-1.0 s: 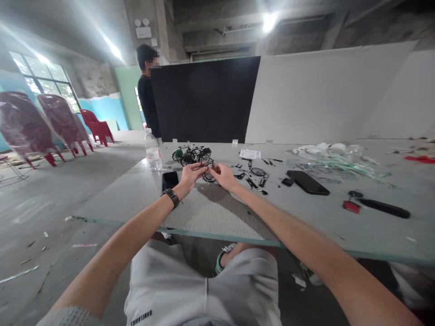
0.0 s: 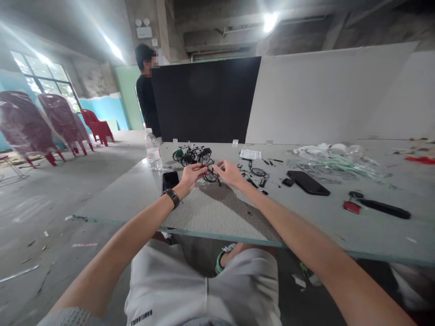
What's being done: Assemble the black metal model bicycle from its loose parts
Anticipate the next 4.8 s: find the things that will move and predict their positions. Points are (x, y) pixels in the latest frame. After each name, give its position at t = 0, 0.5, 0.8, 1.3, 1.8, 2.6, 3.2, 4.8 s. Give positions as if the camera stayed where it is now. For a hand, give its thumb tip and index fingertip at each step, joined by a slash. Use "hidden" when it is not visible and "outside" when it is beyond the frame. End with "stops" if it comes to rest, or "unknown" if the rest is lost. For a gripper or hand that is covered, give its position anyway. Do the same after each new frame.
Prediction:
right hand: (213, 165)/(217, 168) (212, 182)/(219, 177) (222, 172)/(228, 173) (231, 172)/(228, 172) unknown

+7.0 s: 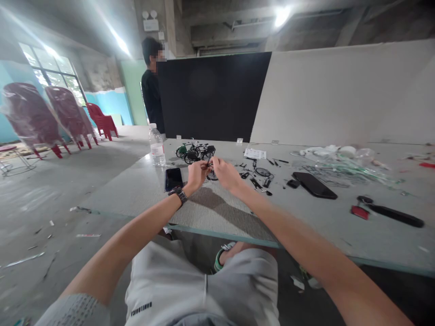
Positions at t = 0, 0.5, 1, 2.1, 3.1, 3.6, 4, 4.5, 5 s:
partly assembled black model bicycle: (209, 171) (209, 171) (211, 172) (215, 179) stops
left hand: (212, 168)/(214, 167) (211, 168)/(214, 167) (213, 167)/(212, 169) (221, 175)/(217, 176) stops

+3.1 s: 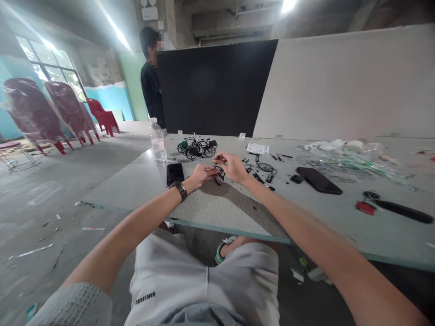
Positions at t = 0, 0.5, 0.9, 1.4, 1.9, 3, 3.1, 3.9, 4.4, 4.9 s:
partly assembled black model bicycle: (217, 175) (218, 175) (218, 175) (219, 175) (218, 175) (218, 175) (219, 175) (216, 165) stops
left hand: (222, 170)/(219, 172) (222, 170)/(218, 171) (224, 171)/(219, 173) (223, 172)/(220, 172) (224, 171)/(219, 173) (223, 171)/(219, 173) (222, 171)/(218, 173) (220, 162)/(214, 158) (222, 164)/(216, 159) (221, 164)/(219, 161)

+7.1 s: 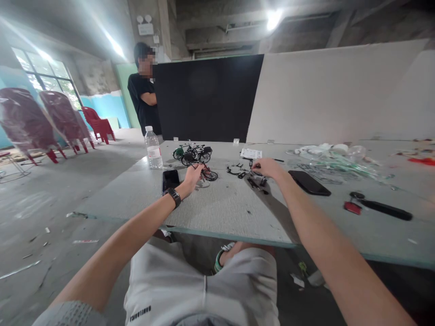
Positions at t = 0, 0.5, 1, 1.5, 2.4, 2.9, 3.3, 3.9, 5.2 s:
small black screwdriver: (256, 166) (271, 164) (268, 164) (224, 164) (220, 170) (222, 168) (222, 167) (221, 169) hidden
left hand: (206, 164)/(208, 168) (207, 163)/(208, 168) (206, 164)/(209, 168) (208, 165)/(210, 168) (207, 162)/(209, 164) (212, 164)/(211, 165) (207, 159)/(212, 167) (205, 158)/(217, 171) (205, 164)/(209, 164)
right hand: (252, 170)/(252, 171) (268, 169)/(269, 169) (265, 166)/(266, 168) (217, 162)/(214, 164) (208, 170)/(212, 176) (210, 167)/(213, 173) (210, 168)/(213, 165) (211, 170)/(209, 163) (216, 160)/(214, 165)

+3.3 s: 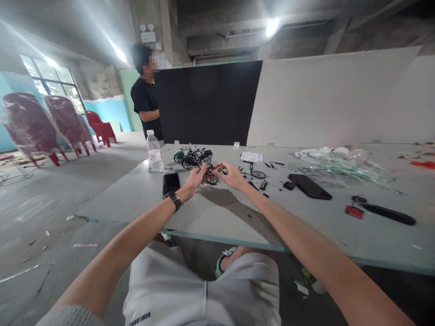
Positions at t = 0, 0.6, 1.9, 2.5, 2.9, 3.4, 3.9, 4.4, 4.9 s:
left hand: (208, 162)/(213, 171) (205, 161)/(217, 174) (206, 168)/(209, 167) stops
right hand: (210, 171)/(214, 169) (211, 173)/(210, 166) (217, 164)/(215, 168) (213, 169)/(213, 170) (212, 169)/(212, 170) (212, 170)/(211, 171) (210, 167)/(212, 174) (218, 174)/(211, 172) (211, 168)/(214, 174)

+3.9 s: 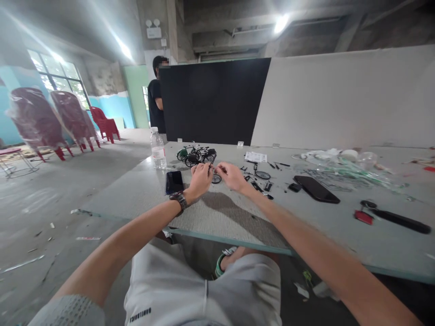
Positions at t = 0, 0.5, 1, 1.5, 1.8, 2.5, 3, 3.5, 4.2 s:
right hand: (214, 166)/(216, 174) (221, 173)/(215, 171) (215, 167)/(218, 173) (210, 175)/(223, 174) (214, 173)/(226, 172) stops

